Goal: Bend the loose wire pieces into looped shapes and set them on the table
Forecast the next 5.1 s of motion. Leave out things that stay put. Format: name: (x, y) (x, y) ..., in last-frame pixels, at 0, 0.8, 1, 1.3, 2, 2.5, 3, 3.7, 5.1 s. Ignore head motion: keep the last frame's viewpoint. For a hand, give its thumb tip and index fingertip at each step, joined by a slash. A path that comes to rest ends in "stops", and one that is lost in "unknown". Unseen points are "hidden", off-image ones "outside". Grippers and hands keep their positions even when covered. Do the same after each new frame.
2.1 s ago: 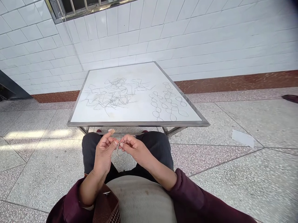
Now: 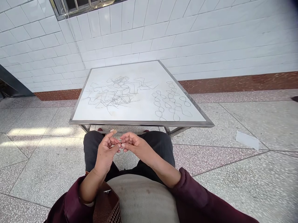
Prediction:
left hand: (121, 143)/(116, 132) (119, 141)/(115, 132) (119, 142)/(116, 133) (120, 142)/(116, 132) (122, 144)/(118, 132) (124, 146)/(119, 133) (125, 147)/(119, 133) (126, 150)/(118, 132) (124, 151)/(118, 135)
right hand: (120, 144)/(121, 140) (120, 146)/(121, 142) (119, 145)/(122, 142) (119, 143)/(121, 140) (122, 140)/(121, 140) (123, 139)/(121, 142) (123, 140)/(121, 142) (121, 142)/(117, 145) (119, 144)/(117, 151)

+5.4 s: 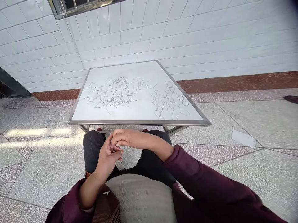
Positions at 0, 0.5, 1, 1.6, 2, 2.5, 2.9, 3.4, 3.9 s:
thin dark wire piece: (116, 149) (112, 146) (113, 145) (115, 142) (111, 144) (113, 145) (113, 142) (114, 141) (114, 138)
left hand: (124, 150)/(118, 135) (118, 148)/(109, 131) (119, 148)/(112, 132) (112, 139)/(104, 129) (109, 137)/(103, 130) (111, 138)/(104, 131) (111, 137)/(106, 130) stops
right hand: (117, 143)/(113, 148) (113, 144)/(113, 146) (116, 142)/(111, 144) (119, 136)/(116, 139) (112, 145)/(112, 146) (114, 143)/(113, 144) (116, 141)/(116, 142) (117, 140)/(117, 141) (119, 138)/(119, 137)

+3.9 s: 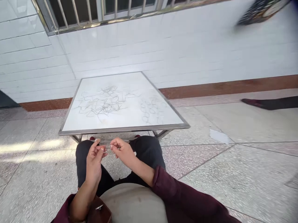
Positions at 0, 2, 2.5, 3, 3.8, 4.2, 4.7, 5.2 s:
thin dark wire piece: (134, 95) (137, 93) (134, 90) (125, 94) (107, 128) (111, 135) (113, 133) (117, 132)
right hand: (112, 146)/(111, 146) (139, 96)/(140, 95) (137, 96)/(137, 94) (127, 99)/(126, 99) (114, 132)/(111, 128) (118, 138)/(113, 140) (122, 138)/(117, 140) (129, 134)/(123, 135)

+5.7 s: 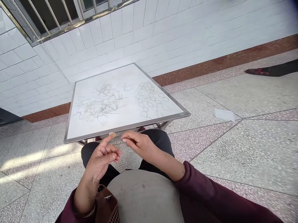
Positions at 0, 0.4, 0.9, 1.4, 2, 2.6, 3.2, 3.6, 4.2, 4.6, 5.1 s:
thin dark wire piece: (119, 143) (117, 142) (114, 144) (112, 148) (116, 147) stops
left hand: (118, 153)/(115, 135) (111, 144)/(100, 129) (108, 143)/(90, 129) (112, 146)/(110, 140) (110, 147)/(116, 137) (113, 147)/(99, 132) (114, 146)/(101, 133) (114, 144)/(103, 132) (119, 148)/(109, 133) (119, 148)/(111, 134) (120, 149)/(111, 135)
right hand: (124, 139)/(121, 140) (121, 137)/(122, 142) (115, 145)/(116, 147) (117, 153)/(115, 155) (118, 147)/(119, 151) (120, 142)/(122, 147) (117, 142)/(119, 146) (116, 142)/(117, 146) (118, 142)/(112, 143) (120, 140)/(114, 141) (117, 140)/(113, 144)

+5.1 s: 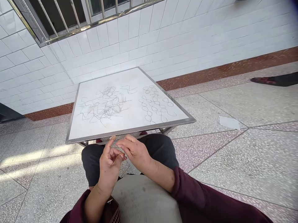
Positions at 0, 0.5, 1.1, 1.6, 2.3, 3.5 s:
thin dark wire piece: (121, 151) (118, 147) (113, 150) (114, 149) (114, 149) (117, 151)
left hand: (124, 153)/(115, 138) (111, 144)/(104, 136) (108, 143)/(100, 135) (108, 143)/(100, 136) (109, 141)/(100, 135) (116, 149)/(111, 140)
right hand: (121, 143)/(117, 147) (123, 144)/(121, 144) (114, 163)/(114, 161) (115, 155)/(119, 159) (117, 149)/(119, 155) (118, 152)/(115, 147)

